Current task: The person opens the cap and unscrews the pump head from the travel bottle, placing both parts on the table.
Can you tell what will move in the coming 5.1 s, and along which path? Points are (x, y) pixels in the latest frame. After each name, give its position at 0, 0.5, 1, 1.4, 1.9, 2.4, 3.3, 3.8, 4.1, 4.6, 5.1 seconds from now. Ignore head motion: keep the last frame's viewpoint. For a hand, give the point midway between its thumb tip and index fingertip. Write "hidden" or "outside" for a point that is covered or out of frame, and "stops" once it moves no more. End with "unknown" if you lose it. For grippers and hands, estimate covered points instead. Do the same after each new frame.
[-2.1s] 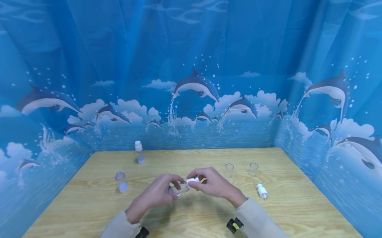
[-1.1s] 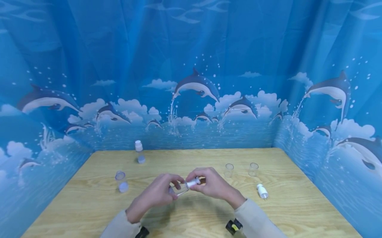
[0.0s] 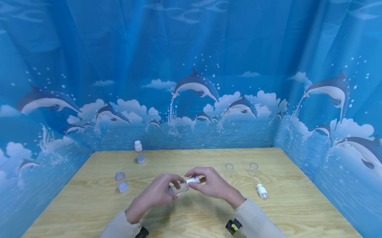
white pump head: (193, 181) (193, 181) (192, 182) (192, 182) (192, 181) (192, 181) (192, 181) (192, 181) (195, 179) (202, 176) (210, 173)
right hand: (186, 182) (186, 182) (187, 185) (187, 186) (186, 184) (186, 181) (186, 185) (187, 185) (189, 183) (196, 181) (207, 174)

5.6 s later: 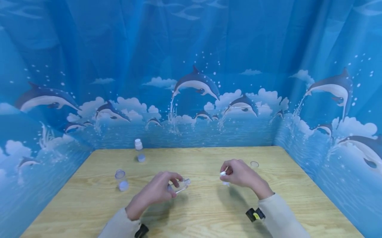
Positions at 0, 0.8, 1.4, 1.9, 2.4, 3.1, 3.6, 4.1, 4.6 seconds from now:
white pump head: (224, 178) (235, 183) (235, 185) (234, 187) (236, 189) (236, 192) stops
right hand: (220, 178) (229, 179) (229, 182) (228, 184) (229, 185) (230, 188) stops

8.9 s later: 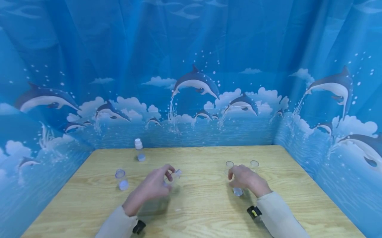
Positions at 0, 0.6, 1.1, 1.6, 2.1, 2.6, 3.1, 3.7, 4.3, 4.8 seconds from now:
clear travel bottle body: (173, 179) (153, 172) (145, 176) (142, 180) stops
left hand: (172, 182) (154, 173) (145, 174) (142, 178) (142, 178) (147, 171) (144, 156) (137, 142) (137, 143) (137, 147)
right hand: (229, 184) (228, 184) (227, 184) (227, 184) (227, 184) (220, 182) (208, 169) (208, 167) unknown

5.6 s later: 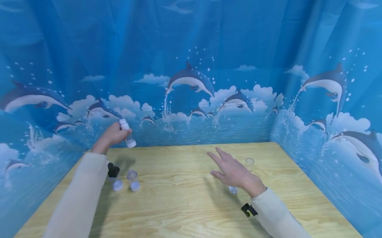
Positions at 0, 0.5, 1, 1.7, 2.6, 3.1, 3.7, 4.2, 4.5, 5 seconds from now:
clear travel bottle with white pump: (128, 134) (134, 132) (156, 151) (179, 184) (180, 184) (180, 184) (182, 187) (183, 192) (183, 193) (178, 192)
clear plastic cap: (124, 124) (134, 119) (164, 143) (190, 179) (191, 180) (192, 180) (193, 183) (195, 189) (194, 189) (198, 186)
left hand: (129, 132) (136, 126) (160, 152) (182, 186) (182, 186) (183, 187) (183, 190) (185, 196) (186, 197) (179, 195)
right hand: (209, 163) (208, 162) (208, 162) (201, 167) (199, 174) (197, 176) (190, 182) (189, 192) (189, 194) (193, 188)

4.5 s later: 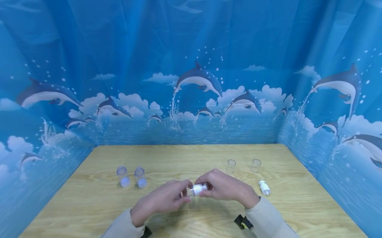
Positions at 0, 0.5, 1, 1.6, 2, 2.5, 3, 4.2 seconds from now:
clear travel bottle with white pump: (190, 192) (185, 190) (183, 186) stops
clear plastic cap: (201, 188) (205, 185) (205, 180) (206, 179) (207, 177) (211, 174) (212, 171) (212, 167)
left hand: (192, 196) (186, 194) (184, 191) stops
right hand: (195, 193) (199, 187) (205, 182) (206, 180) (207, 177) (209, 174) (210, 172) (212, 168)

